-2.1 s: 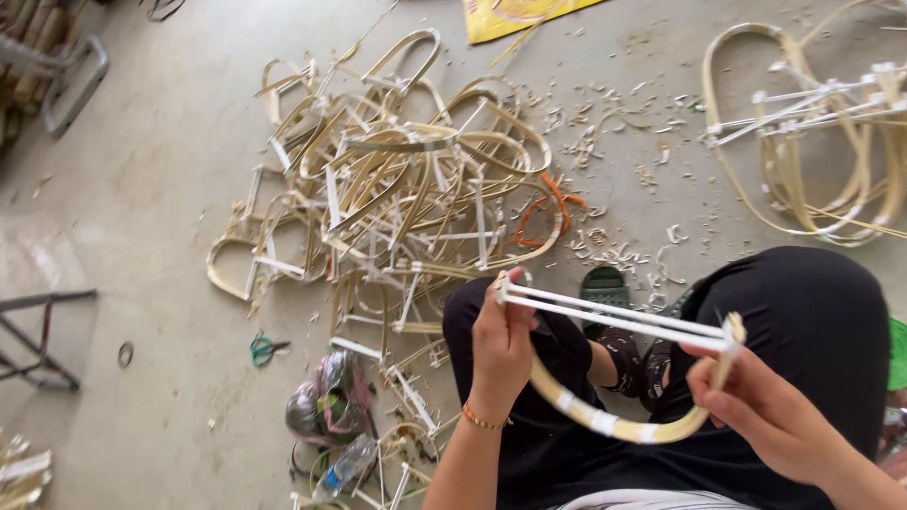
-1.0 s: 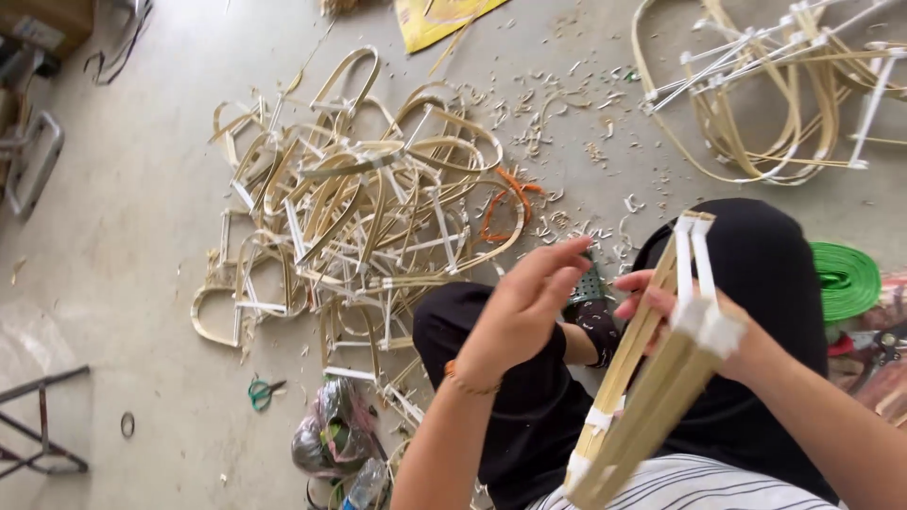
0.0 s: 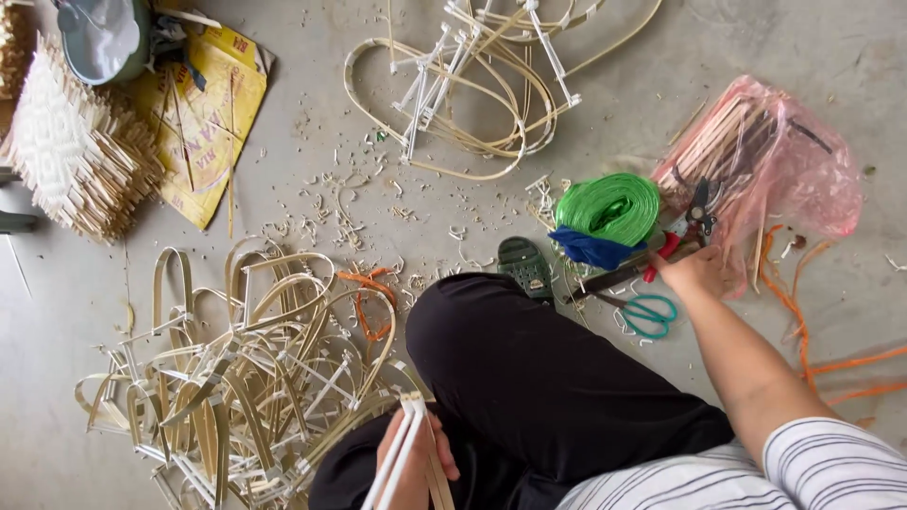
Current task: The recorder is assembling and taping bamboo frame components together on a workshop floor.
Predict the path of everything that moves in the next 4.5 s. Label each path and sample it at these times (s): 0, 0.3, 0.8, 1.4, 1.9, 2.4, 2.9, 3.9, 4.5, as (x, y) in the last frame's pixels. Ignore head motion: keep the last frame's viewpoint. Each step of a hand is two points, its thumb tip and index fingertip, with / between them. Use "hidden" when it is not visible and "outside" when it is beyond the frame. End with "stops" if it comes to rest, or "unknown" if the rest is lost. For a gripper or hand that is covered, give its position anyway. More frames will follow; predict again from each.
U-shaped bamboo frame with white crossbars: (411, 456) (429, 463) (424, 473) outside outside (501, 507) outside hidden hidden
U-shaped bamboo frame with white crossbars: hidden hidden hidden hidden hidden hidden hidden (471, 117) (401, 387)
red-handled pruning shears: (680, 238) (712, 246) (743, 257) (685, 256) (595, 376) (563, 368) (592, 203) (608, 245) hidden
left hand: (419, 415)/(437, 420) (432, 413)/(452, 428) (433, 417)/(450, 395) (443, 445)/(445, 406) (432, 474)/(436, 444) (433, 456)/(434, 431) outside (411, 375)/(401, 363) (359, 412)/(371, 383)
right hand: (650, 255)/(719, 253) (696, 261)/(726, 260) (743, 283)/(757, 284) (740, 329)/(696, 289) (659, 411)/(571, 351) (602, 393)/(557, 344) (618, 249)/(602, 204) (506, 182)/(497, 175) (550, 357)/(527, 369)

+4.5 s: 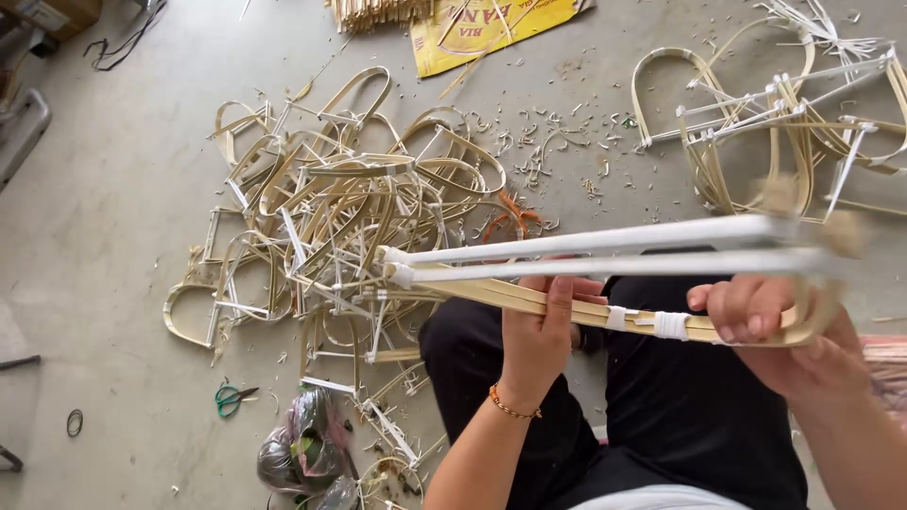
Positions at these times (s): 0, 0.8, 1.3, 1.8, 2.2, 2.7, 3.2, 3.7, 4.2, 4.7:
U-shaped bamboo frame with white crossbars: (624, 283) (597, 292) (588, 333) (604, 334) (616, 327) (605, 324) (664, 300) (635, 449) (667, 332) (531, 292)
left hand: (563, 278)/(576, 268) (567, 378)/(592, 376) (593, 383)/(601, 370) (566, 328)/(569, 280) (579, 310)/(580, 287) (560, 355)/(548, 320) (574, 450)/(532, 396) (534, 397)/(527, 361) (551, 368)/(529, 328) (540, 355)/(539, 337)
right hand: (818, 337)/(769, 338) (737, 293)/(694, 300) (661, 393)/(658, 362) (651, 331)/(643, 300) (654, 323)/(655, 299) (712, 318)/(708, 288) (720, 352)/(708, 304) (699, 427)/(709, 370) (683, 364)/(686, 333) (778, 373)/(780, 366)

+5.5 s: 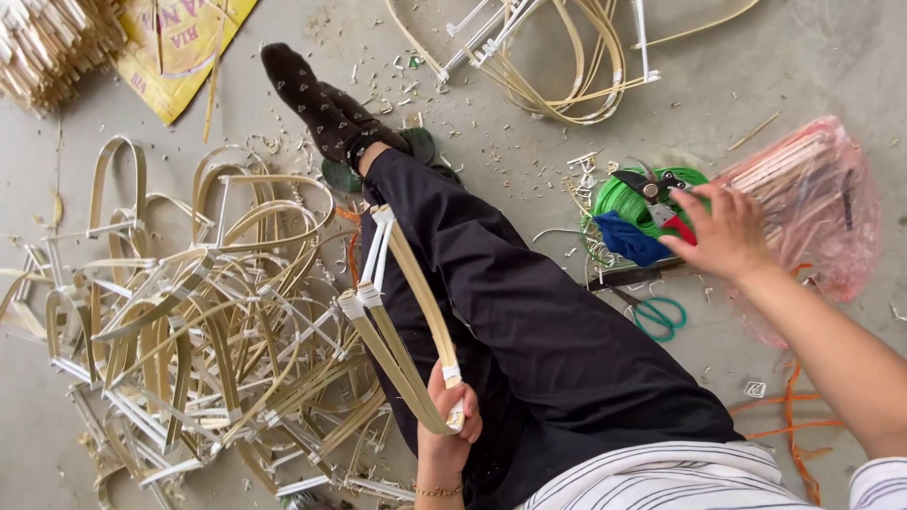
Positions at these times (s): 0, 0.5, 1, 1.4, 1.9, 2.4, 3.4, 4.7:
U-shaped bamboo frame with white crossbars: (404, 323) (419, 300) (488, 307) (497, 280) (454, 295) (453, 306) (472, 346) (412, 451)
blue cloth: (629, 239) (523, 324) (469, 333) (455, 268) (482, 361) (464, 330) (456, 315) (615, 216)
left hand: (459, 385)/(457, 349) (488, 379)/(485, 332) (496, 403)/(498, 359) (488, 378)/(487, 340) (486, 370)/(486, 347) (488, 362)/(494, 351) (494, 398)/(506, 389) (306, 417)/(301, 388)
right hand: (669, 245)/(677, 193) (524, 305)/(526, 287) (468, 298)/(466, 248) (469, 300)/(478, 286) (477, 347)/(467, 326) (475, 323)/(481, 313) (489, 318)/(463, 280) (616, 233)/(605, 201)

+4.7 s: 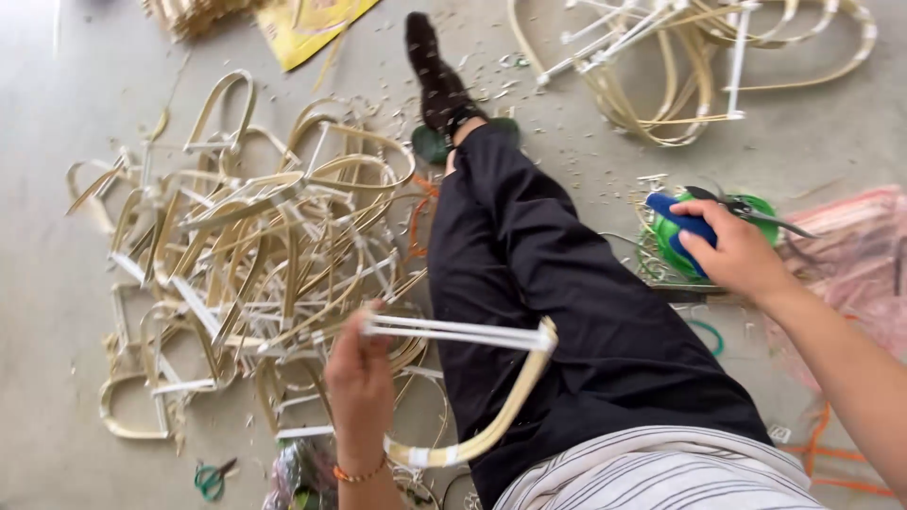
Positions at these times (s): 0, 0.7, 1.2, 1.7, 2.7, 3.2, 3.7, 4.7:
U-shaped bamboo frame with white crossbars: (456, 385) (492, 407) (497, 430) (495, 421) (483, 405) (545, 413) (541, 420) (523, 429)
red-handled pruning shears: (723, 213) (723, 213) (723, 213) (723, 213) (697, 253) (620, 356) (610, 358) (547, 286)
left hand: (371, 329)/(372, 304) (555, 389)/(553, 376) (573, 445)/(560, 438) (570, 447)/(561, 433) (501, 323)/(511, 298) (519, 338)/(528, 323) (525, 347)/(534, 334) (529, 356)/(540, 325)
right hand: (679, 244)/(674, 215) (573, 375)/(596, 396) (589, 438)/(611, 448) (586, 440)/(594, 451) (699, 310)/(683, 281) (656, 406)/(597, 325) (651, 388)/(596, 320) (558, 340)/(538, 299)

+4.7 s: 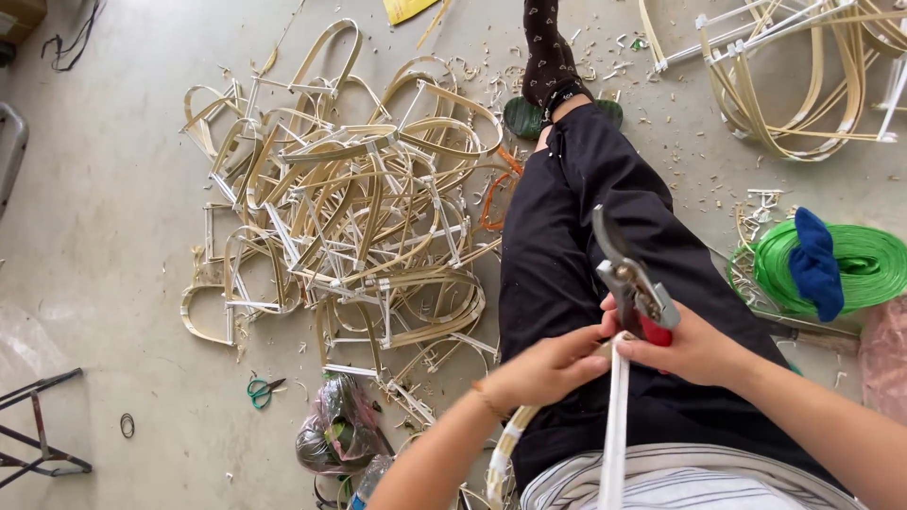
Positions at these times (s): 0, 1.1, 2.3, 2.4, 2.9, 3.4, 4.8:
U-shaped bamboo frame with white crossbars: (574, 425) (636, 413) hidden hidden hidden hidden hidden
U-shaped bamboo frame with white crossbars: hidden hidden (774, 72) (774, 72) (804, 115) (721, 230) (765, 291)
red-handled pruning shears: (633, 288) (695, 360) (832, 264) stops
U-shaped bamboo frame with white crossbars: hidden hidden hidden hidden (729, 143) (718, 209) (718, 209)
left hand: (597, 354)/(613, 326) (602, 327)/(603, 333) (544, 279)/(513, 247) (545, 280)/(517, 249) (553, 268)/(527, 243) (628, 299)/(615, 261) (629, 413)/(599, 384)
right hand: (630, 346)/(615, 299) (696, 403)/(674, 342) (753, 206)/(772, 182) (730, 187)/(739, 168) (856, 146)/(846, 134) (895, 308)/(842, 337) (776, 302)/(729, 275)

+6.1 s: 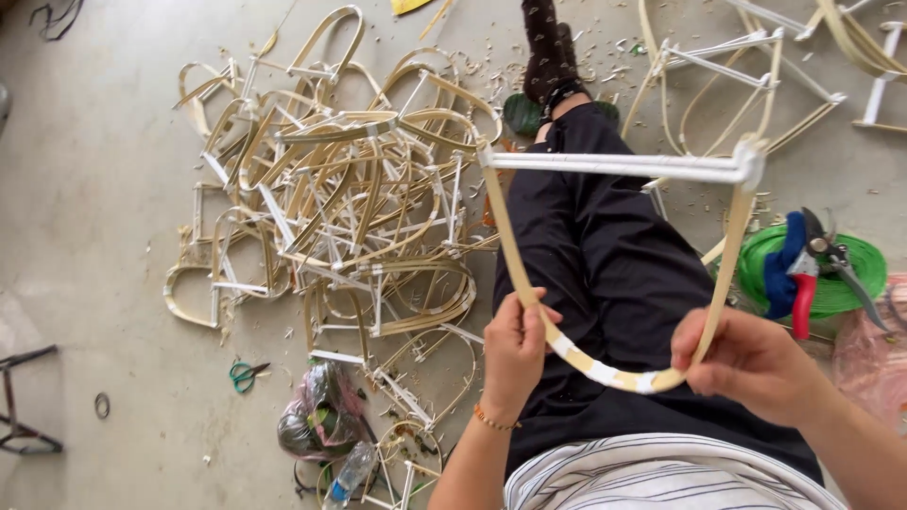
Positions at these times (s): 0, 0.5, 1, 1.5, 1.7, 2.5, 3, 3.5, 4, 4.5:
U-shaped bamboo frame with white crossbars: (621, 266) (614, 278) (600, 347) (530, 344) (548, 359) (593, 402) (619, 405) (629, 406) (555, 334) (564, 399)
red-handled pruning shears: (806, 266) (806, 266) (806, 266) (806, 266) (817, 288) (726, 340) (696, 366) (679, 360) (677, 269) (667, 277)
left hand: (533, 305)/(541, 292) (538, 309)/(548, 305) (527, 263)/(533, 253) (471, 247)/(480, 245) (493, 252)/(500, 239) (602, 322)/(616, 309) (600, 322)/(614, 312) (603, 325)/(615, 319) (498, 258)/(495, 230) (605, 325)/(611, 334)
right hand: (699, 374)/(686, 350) (710, 347)/(680, 322) (669, 407)/(652, 414) (715, 329)/(712, 303) (793, 315)/(855, 290) (704, 412)/(699, 383) (704, 429)/(674, 341) (681, 405)/(663, 344) (653, 331)/(639, 293) (658, 347)/(639, 299)

